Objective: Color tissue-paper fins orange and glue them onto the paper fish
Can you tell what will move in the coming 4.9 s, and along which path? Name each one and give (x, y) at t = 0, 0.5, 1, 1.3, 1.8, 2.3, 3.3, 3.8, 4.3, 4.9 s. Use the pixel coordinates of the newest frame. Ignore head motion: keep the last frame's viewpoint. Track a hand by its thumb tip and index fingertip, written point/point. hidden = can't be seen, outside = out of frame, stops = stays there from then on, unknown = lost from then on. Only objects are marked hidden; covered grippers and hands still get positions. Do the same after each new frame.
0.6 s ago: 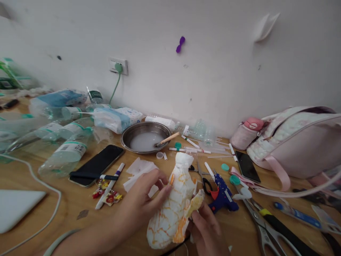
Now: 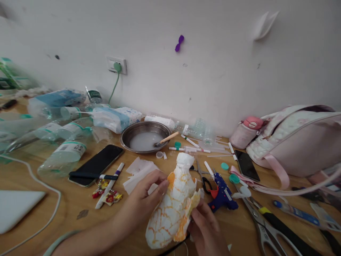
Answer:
white paper fish with orange scales: (172, 203) (174, 200) (173, 187) (171, 192) (171, 191) (171, 191) (170, 194) (172, 209) (170, 202) (167, 192)
orange tissue-paper fin: (194, 201) (199, 195) (197, 197) (194, 202) (189, 200) (191, 199) (195, 197) (191, 200) (187, 203) (183, 207)
blue hot glue gun: (222, 194) (222, 194) (222, 194) (222, 194) (222, 194) (222, 194) (222, 194) (222, 194) (223, 194) (228, 185)
left hand: (168, 180)/(168, 190) (170, 192)/(170, 184) (170, 201)/(180, 181) (169, 196)/(177, 185) (169, 195)/(177, 184) (168, 195)/(177, 182) (164, 195)/(177, 190) (155, 230)/(180, 207) (158, 212)/(178, 192) (154, 208)/(173, 184)
right hand: (195, 209)/(192, 198) (199, 199)/(196, 190) (197, 201)/(196, 195) (193, 204)/(190, 203) (191, 204)/(191, 209) (193, 202)/(194, 210) (195, 198)/(200, 210) (186, 207)/(193, 214) (217, 191)/(228, 229) (222, 189)/(224, 199)

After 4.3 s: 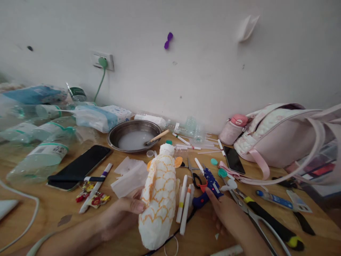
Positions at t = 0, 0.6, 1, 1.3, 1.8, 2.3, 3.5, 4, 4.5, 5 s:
white paper fish with orange scales: (158, 198) (155, 188) (153, 183) (155, 179) (155, 177) (154, 175) (153, 180) (155, 182) (157, 190) (159, 193)
orange tissue-paper fin: (177, 198) (173, 202) (170, 205) (170, 205) (170, 205) (170, 205) (170, 205) (170, 205) (176, 206) (183, 207)
blue hot glue gun: (211, 187) (216, 178) (225, 176) (209, 177) (203, 180) (203, 180) (204, 180) (208, 179) (213, 192) (216, 186)
left hand: (146, 209)/(167, 188) (142, 205)/(162, 181) (142, 187)/(156, 179) (145, 191)/(160, 179) (147, 192)/(160, 176) (145, 189)/(158, 173) (141, 189)/(158, 171) (141, 192)/(158, 176) (139, 212)/(162, 187) unknown
right hand: (206, 185)/(216, 219) (210, 183)/(213, 192) (211, 181)/(216, 179) (200, 188)/(206, 180) (202, 190)/(204, 192) (202, 190)/(205, 189) (201, 190)/(204, 190) (209, 183)/(204, 194) (215, 185)/(218, 203) (182, 203)/(184, 209)

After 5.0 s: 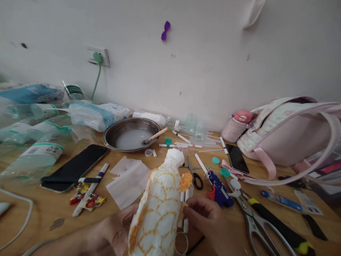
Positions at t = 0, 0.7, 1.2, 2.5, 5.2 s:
white paper fish with orange scales: (154, 197) (156, 201) (156, 202) (158, 202) (173, 223)
orange tissue-paper fin: (182, 211) (181, 212) (180, 212) (180, 212) (179, 182)
right hand: (180, 208)/(183, 213) (187, 203)/(185, 210) (185, 205)/(183, 207) (182, 203)/(181, 207) (205, 189)/(188, 184)

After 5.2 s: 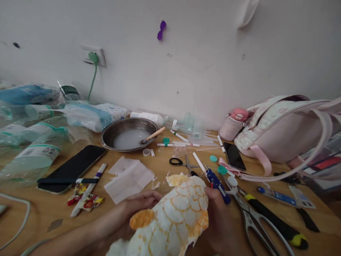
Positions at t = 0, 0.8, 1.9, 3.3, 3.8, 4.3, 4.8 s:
white paper fish with orange scales: (170, 220) (159, 215) (153, 197) (150, 203) (152, 193) (153, 197) (151, 197)
orange tissue-paper fin: (176, 180) (151, 186) (137, 172) (142, 175) (135, 170) (141, 174) (141, 174)
blue hot glue gun: (216, 183) (216, 183) hidden (211, 181) (231, 176) (215, 176) (208, 177)
left hand: (158, 198)/(166, 204) (153, 209)/(163, 201) (145, 189)/(147, 192) (144, 183)/(158, 185) (145, 186)/(150, 181) (142, 189)/(152, 187) (139, 186)/(156, 185)
right hand: (202, 187)/(186, 182) (196, 180)/(185, 188) unknown

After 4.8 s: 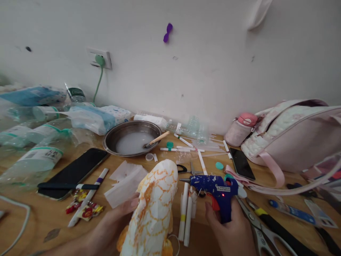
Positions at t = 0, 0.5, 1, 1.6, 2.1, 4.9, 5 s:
white paper fish with orange scales: (153, 211) (153, 211) (151, 211) (150, 210) (151, 212) (158, 220) (159, 220)
orange tissue-paper fin: (143, 184) (142, 184) (141, 184) (140, 182) (142, 184) (143, 192) (143, 192)
left hand: (141, 199)/(159, 196) (142, 200)/(159, 198) (142, 197)/(155, 199) (141, 191)/(157, 200) (140, 199)/(156, 204) (153, 218)/(152, 214) (151, 220)/(150, 217)
right hand: (209, 200)/(216, 196) (212, 203)/(216, 197) (214, 204)/(215, 199) (212, 206)/(214, 200) (215, 204)/(217, 196) (197, 200)/(196, 206) (193, 204)/(197, 207)

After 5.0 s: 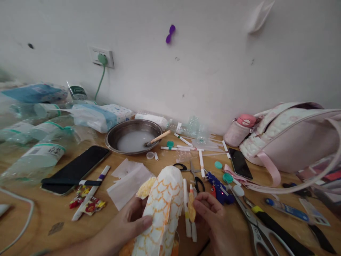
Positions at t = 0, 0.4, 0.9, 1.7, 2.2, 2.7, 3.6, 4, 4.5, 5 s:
white paper fish with orange scales: (160, 214) (164, 214) (162, 211) (165, 214) (166, 215) stops
orange tissue-paper fin: (145, 188) (148, 191) (149, 189) (152, 192) (152, 192) (150, 194) stops
orange tissue-paper fin: (191, 206) (192, 208) (191, 216) (188, 215) (190, 216) (190, 216) (191, 213) stops
left hand: (154, 213)/(152, 211) (150, 222)/(151, 219) (150, 203)/(155, 208) (156, 212)/(162, 211) (156, 217)/(162, 212) (159, 221)/(159, 218) (159, 221)/(154, 224) (156, 225)/(158, 220) (158, 224)/(168, 212) (158, 224)/(168, 211)
right hand: (193, 200)/(196, 203) (195, 202)/(196, 198) (194, 207)/(194, 207) (193, 208)/(192, 207) (194, 210)/(192, 205) (191, 209)/(189, 206) (195, 202)/(193, 195) (191, 204)/(188, 210) (190, 207)/(188, 217) (192, 205)/(189, 209)

